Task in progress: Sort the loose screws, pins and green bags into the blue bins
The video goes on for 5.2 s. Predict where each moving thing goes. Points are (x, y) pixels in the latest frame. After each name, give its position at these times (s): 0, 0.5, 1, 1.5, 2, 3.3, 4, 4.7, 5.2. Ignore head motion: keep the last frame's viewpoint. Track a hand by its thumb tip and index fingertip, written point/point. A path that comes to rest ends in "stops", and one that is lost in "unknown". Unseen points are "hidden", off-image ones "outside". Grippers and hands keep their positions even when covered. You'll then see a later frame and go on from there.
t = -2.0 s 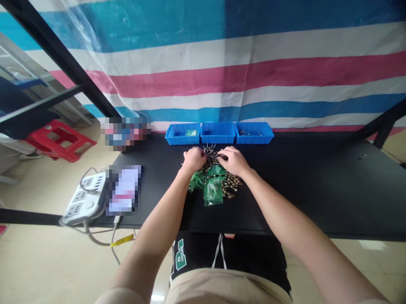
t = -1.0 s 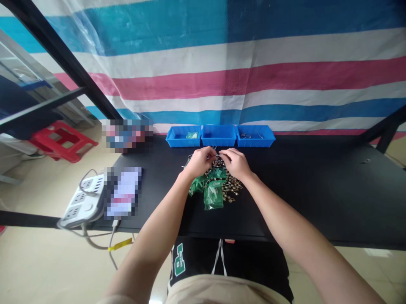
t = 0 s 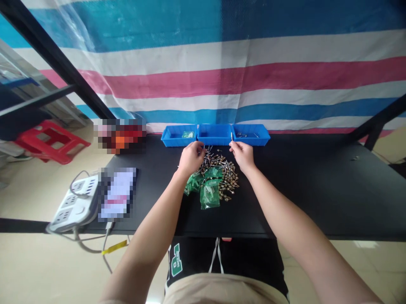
silver screw: (232, 138) (240, 135) hidden hidden hidden hidden hidden hidden hidden
left hand: (203, 150)/(204, 146) (204, 152)/(205, 148) (204, 154)/(205, 151) (205, 159)/(204, 155) (204, 159)/(204, 157) (211, 156)/(214, 154) (211, 150)/(211, 147) (211, 153)/(212, 153) (207, 154)/(208, 152)
right hand: (231, 142)/(229, 147) (236, 137)/(237, 140) (232, 141)/(232, 140) (218, 155)/(216, 152) (215, 159)/(212, 157) (218, 155)/(215, 158) (218, 157)/(217, 160) unknown

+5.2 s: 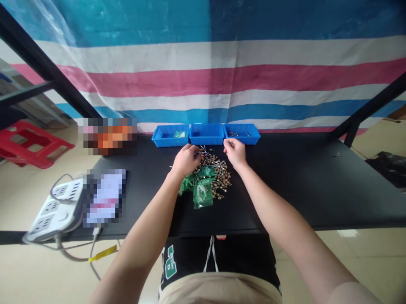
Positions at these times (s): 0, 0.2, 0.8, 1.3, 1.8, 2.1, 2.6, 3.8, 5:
silver screw: hidden hidden hidden hidden hidden hidden (205, 155) (232, 135) hidden
left hand: (200, 154)/(200, 152) (198, 155)/(197, 154) (197, 159)/(196, 159) (197, 158)/(197, 159) (202, 156)/(204, 157) (201, 153)/(205, 154) (200, 149)/(203, 146) (197, 152)/(198, 150) (194, 159)/(193, 158)
right hand: (223, 140)/(223, 142) (213, 152)/(212, 151) (209, 157)/(207, 154) (208, 159)/(206, 157) (207, 157)/(205, 155) (209, 153)/(209, 154) (208, 156)/(207, 159) (232, 136)/(228, 142) (210, 152)/(212, 155)

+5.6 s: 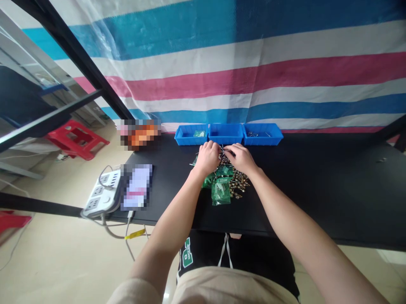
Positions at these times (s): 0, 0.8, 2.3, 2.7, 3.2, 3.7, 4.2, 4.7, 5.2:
left hand: (217, 151)/(218, 151) (219, 149)/(222, 145) (221, 157)/(219, 154) (220, 158)/(220, 156) (220, 159)/(220, 157) (219, 158)/(222, 157) (221, 157)/(221, 150) (221, 152)/(223, 147) (219, 147)/(218, 138)
right hand: (225, 151)/(222, 150) (226, 151)/(224, 154) (243, 138)/(242, 140) (224, 158)/(223, 154) (225, 158)/(223, 157) (225, 158)/(223, 158) (226, 154)/(219, 150) (225, 151)/(222, 152) (224, 154)/(219, 143)

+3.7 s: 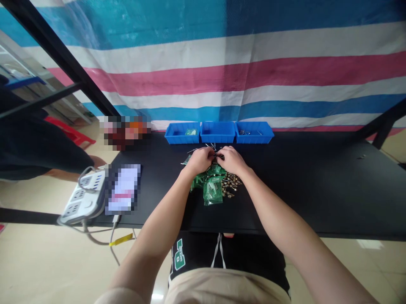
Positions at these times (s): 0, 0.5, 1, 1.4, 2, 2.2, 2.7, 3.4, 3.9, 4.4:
left hand: (211, 158)/(214, 156) (213, 156)/(213, 150) (213, 152)/(215, 146) (211, 146)/(210, 137) (212, 148)/(208, 136) (211, 149)/(210, 138) (212, 152)/(211, 148) (212, 157)/(213, 157) (211, 154)/(214, 155) (212, 151)/(214, 152)
right hand: (217, 158)/(216, 157) (218, 153)/(212, 150) (217, 150)/(214, 152) (216, 153)/(210, 143) (219, 150)/(224, 131) (218, 148)/(224, 132) (219, 149)/(224, 133) (217, 154)/(216, 152) (216, 156)/(215, 155) (216, 154)/(215, 159)

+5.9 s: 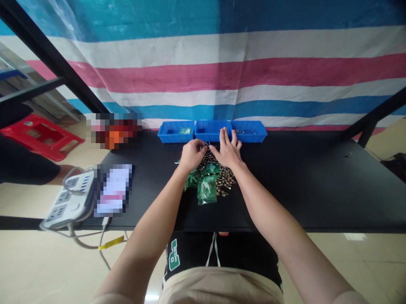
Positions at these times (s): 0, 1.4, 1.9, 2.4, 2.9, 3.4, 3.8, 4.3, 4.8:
left hand: (205, 147)/(205, 147) (208, 156)/(207, 155) (206, 158)/(207, 158) (205, 158)/(207, 158) (206, 158)/(207, 158) (206, 158)/(207, 158) (209, 153)/(210, 147) (210, 149)/(210, 149) (203, 154)/(203, 152)
right hand: (211, 146)/(220, 129) (212, 151)/(214, 148) (212, 154)/(212, 153) (213, 154)/(212, 154) (213, 155)/(212, 154) (213, 152)/(212, 153) (212, 149)/(208, 147) (212, 147)/(211, 142) (205, 154)/(200, 150)

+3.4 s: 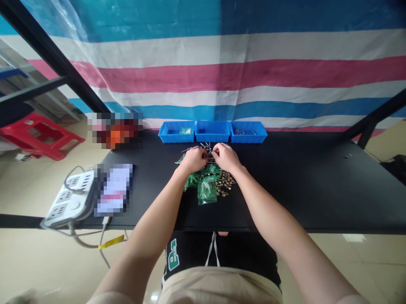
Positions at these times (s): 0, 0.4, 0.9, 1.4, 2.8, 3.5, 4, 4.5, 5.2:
left hand: (206, 158)/(208, 158) (209, 153)/(210, 147) (211, 149)/(211, 149) (204, 154)/(203, 152) (203, 151)/(202, 149) (202, 153)/(204, 150) (203, 153)/(206, 151) (206, 151)/(207, 143) (207, 147)/(210, 141)
right hand: (213, 152)/(213, 153) (212, 150)/(208, 147) (212, 147)/(211, 143) (206, 154)/(201, 150) (213, 146)/(220, 132) (211, 154)/(211, 152) (213, 154)/(212, 156) (214, 149)/(211, 149) (210, 151)/(207, 146)

